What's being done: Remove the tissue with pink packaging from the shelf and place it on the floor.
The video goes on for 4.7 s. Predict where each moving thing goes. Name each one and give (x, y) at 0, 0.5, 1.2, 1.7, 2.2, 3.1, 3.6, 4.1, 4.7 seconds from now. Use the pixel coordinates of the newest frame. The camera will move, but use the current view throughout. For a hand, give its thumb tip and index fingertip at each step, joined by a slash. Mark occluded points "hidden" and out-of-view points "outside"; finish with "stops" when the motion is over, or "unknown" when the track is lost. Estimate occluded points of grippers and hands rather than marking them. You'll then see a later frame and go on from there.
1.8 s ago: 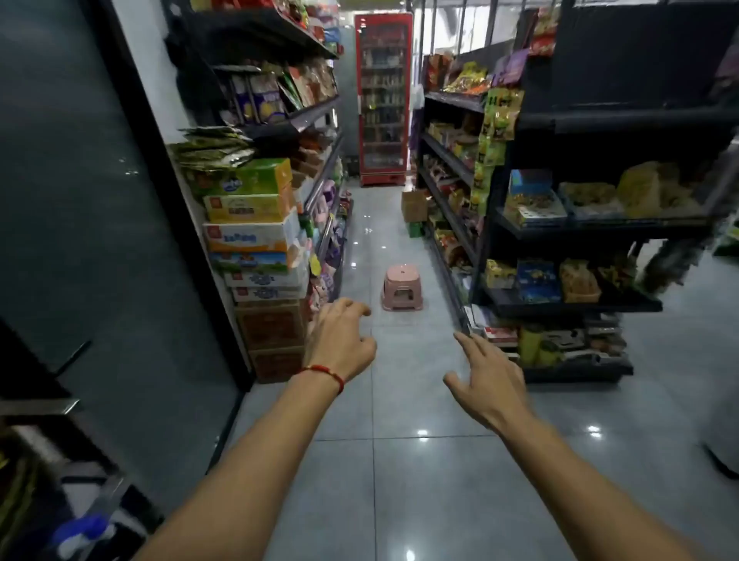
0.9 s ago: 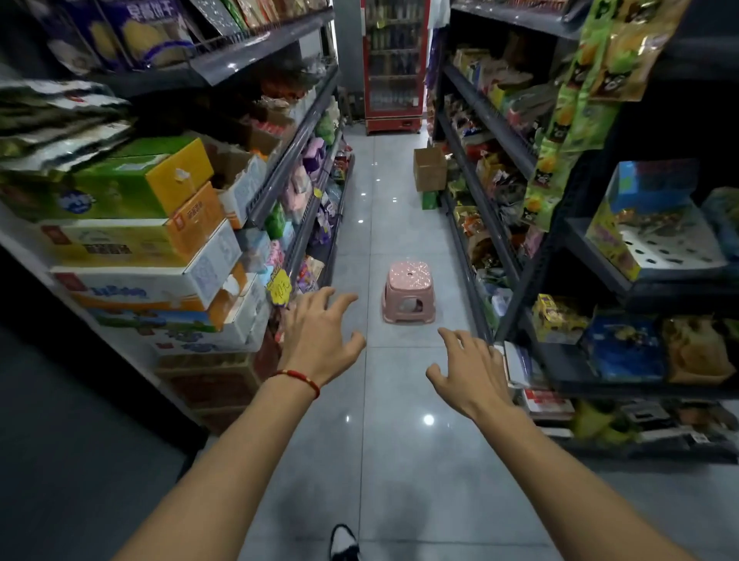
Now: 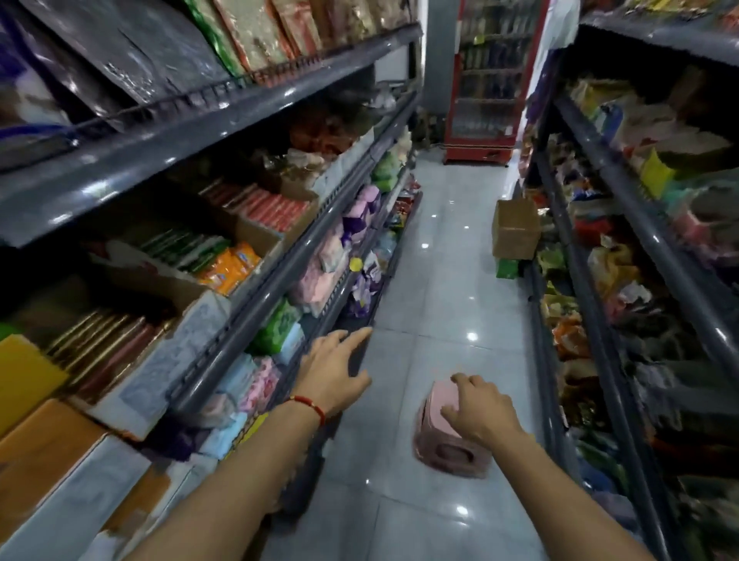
pink patterned tissue pack: hidden hidden hidden hidden (338, 236) (333, 232) (335, 230) (359, 230) (383, 315)
left hand: (366, 375)/(366, 329) (343, 299)/(333, 271) (333, 300)/(319, 281) (348, 340)/(340, 332) (353, 326)/(342, 314) (326, 250)/(315, 236) (331, 237)/(318, 232) (356, 237)/(347, 236) (383, 320)/(371, 322)
right hand: (447, 406)/(456, 382) (391, 304)/(388, 289) (378, 288)/(370, 287) (360, 334)/(346, 333) (368, 327)/(355, 324) (336, 234)/(338, 218) (337, 233)/(337, 215) (365, 220)/(364, 223) (386, 307)/(386, 310)

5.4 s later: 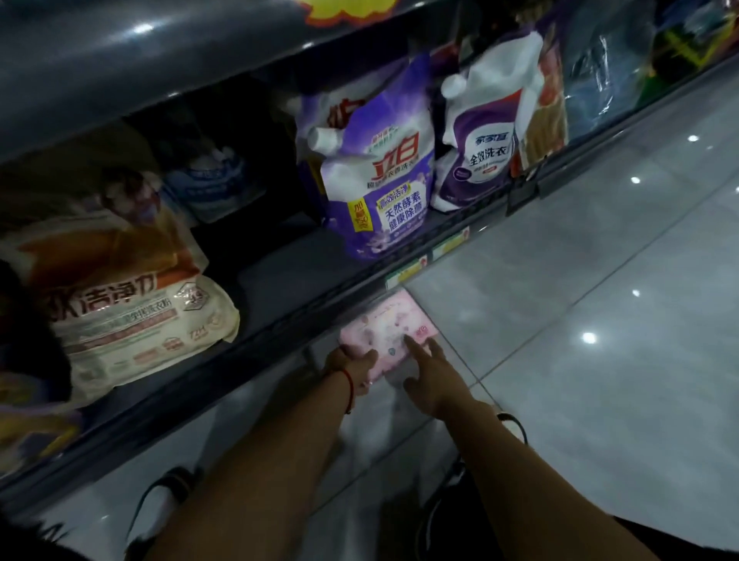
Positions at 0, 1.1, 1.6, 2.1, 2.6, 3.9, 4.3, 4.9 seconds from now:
bunch of peach and blue tissue packs: hidden hidden hidden hidden (564, 276) (482, 280) stops

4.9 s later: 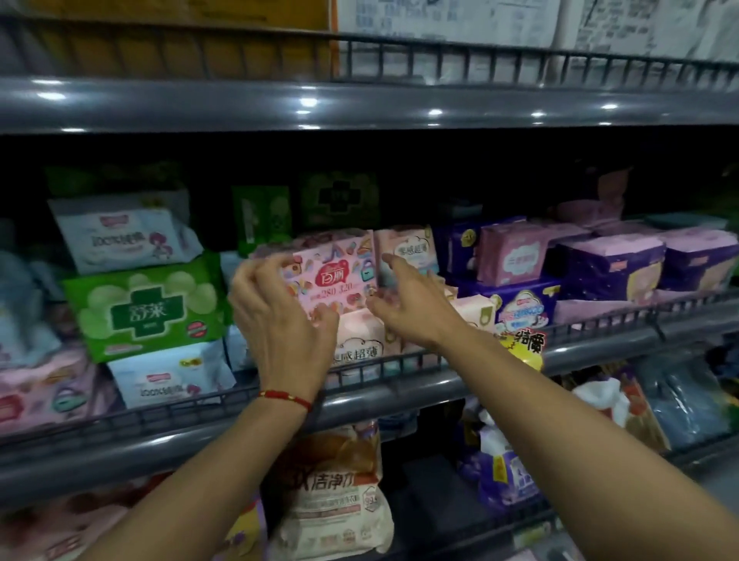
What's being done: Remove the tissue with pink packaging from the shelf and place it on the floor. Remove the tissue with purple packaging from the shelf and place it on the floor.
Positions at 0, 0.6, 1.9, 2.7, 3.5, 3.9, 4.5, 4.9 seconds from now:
pink patterned tissue pack: (323, 275) (406, 273) outside outside stops
peach and blue tissue pack: (358, 344) (358, 344) (358, 344) (358, 344) (363, 334) (370, 334) (457, 374) (494, 525)
peach and blue tissue pack: (471, 312) (471, 312) (471, 312) (471, 312) (422, 321) (434, 310) (565, 374) (558, 519)
left hand: (323, 308)/(286, 265) (390, 302)/(346, 260) outside (418, 530)/(436, 517) (358, 352)/(354, 315) (361, 338)/(360, 306) (460, 354)/(432, 336) (496, 491)/(504, 505)
right hand: (370, 301)/(382, 263) (431, 274)/(450, 239) outside (533, 499)/(529, 499) (424, 347)/(423, 305) (429, 325)/(435, 284) (560, 331)/(552, 338) (557, 470)/(534, 486)

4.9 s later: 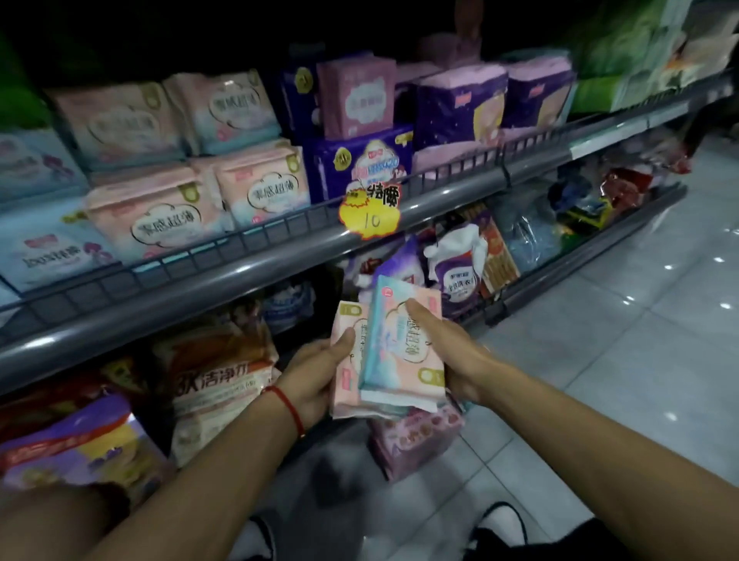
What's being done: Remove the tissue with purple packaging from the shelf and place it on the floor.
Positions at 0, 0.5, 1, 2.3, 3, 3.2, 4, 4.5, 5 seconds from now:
peach and blue tissue pack: (350, 364) (319, 524) (328, 495) (320, 495) stops
peach and blue tissue pack: (403, 344) (328, 506) (331, 482) (314, 486) stops
small pink tissue pack: (358, 97) (358, 97) (358, 97) (358, 97) (358, 97) (360, 92) (269, 88) (247, 123) (281, 428)
purple tissue pack: (364, 164) (364, 164) (364, 164) (364, 164) (364, 164) (364, 164) (336, 154) (346, 88) (391, 379)
left hand: (358, 338)/(369, 348) (325, 508)/(333, 501) (324, 505)/(320, 504) (278, 305)/(282, 295) (338, 156)/(325, 104) (349, 107)/(324, 47) (262, 94)/(217, 38) (224, 118)/(175, 78) (266, 422)/(247, 393)
right hand: (407, 306)/(394, 326) (329, 469)/(332, 491) (339, 479)/(340, 501) (331, 324)/(324, 328) (352, 164)/(359, 128) (352, 124)/(389, 81) (352, 181)/(349, 120) (348, 137)/(384, 80) (364, 349)/(387, 353)

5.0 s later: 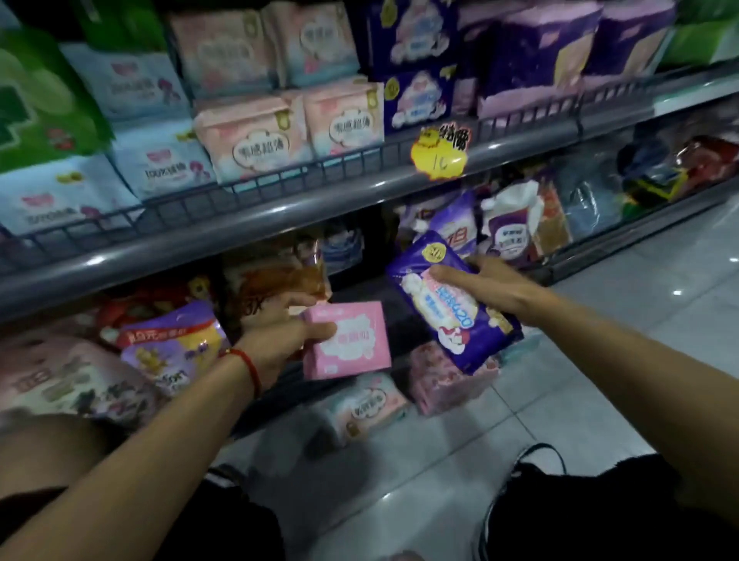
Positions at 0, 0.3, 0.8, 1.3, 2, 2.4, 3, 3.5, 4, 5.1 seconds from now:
small pink tissue pack: (346, 339) (276, 420) (234, 495) (222, 489) (210, 485) stops
purple tissue pack: (453, 303) (376, 386) (301, 470) (290, 453) stops
purple tissue pack: (412, 32) (412, 32) (412, 32) (412, 32) (412, 32) (412, 32) (424, 20) (440, 18) outside (272, 478)
purple tissue pack: (416, 99) (416, 99) (416, 99) (416, 99) (416, 99) (416, 99) (416, 99) (412, 95) (437, 54) (361, 428)
left hand: (336, 331)/(320, 306) (269, 409)/(260, 399) (228, 486)/(207, 497) (202, 485)/(190, 475) (256, 465)/(237, 452) (309, 229)/(323, 218) (390, 40)/outside (422, 29)/outside outside (277, 491)/(269, 497)
right hand: (428, 276)/(444, 287) (350, 361)/(367, 373) (283, 451)/(310, 456) (292, 496)/(278, 468) (326, 445)/(326, 453) (349, 242)/(340, 241) (420, 82)/(416, 53) (435, 103)/(433, 66) (459, 88)/(463, 20) (348, 420)/(367, 419)

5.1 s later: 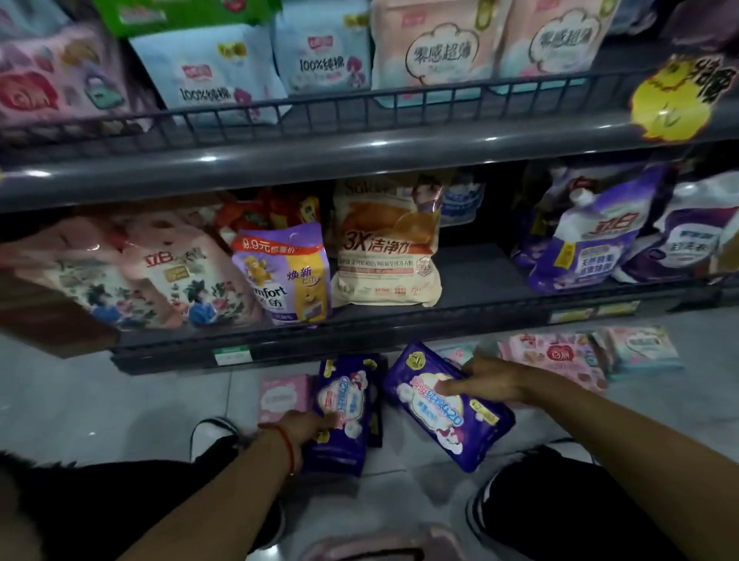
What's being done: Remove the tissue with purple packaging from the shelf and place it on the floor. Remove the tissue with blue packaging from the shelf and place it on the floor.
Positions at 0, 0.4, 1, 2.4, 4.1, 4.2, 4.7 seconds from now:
purple tissue pack: (342, 414) (359, 396) (358, 450) (379, 446) hidden hidden hidden
purple tissue pack: (448, 405) (428, 401) (359, 396) (374, 421) hidden hidden hidden
left hand: (344, 428)/(333, 428) (358, 413)/(352, 411) (337, 380)/(361, 404) (417, 285)/(428, 275) outside outside outside
right hand: (434, 391)/(449, 394) (425, 391)/(426, 399) (363, 383)/(369, 389) (458, 316)/(449, 309) (637, 8)/outside (652, 5)/outside outside

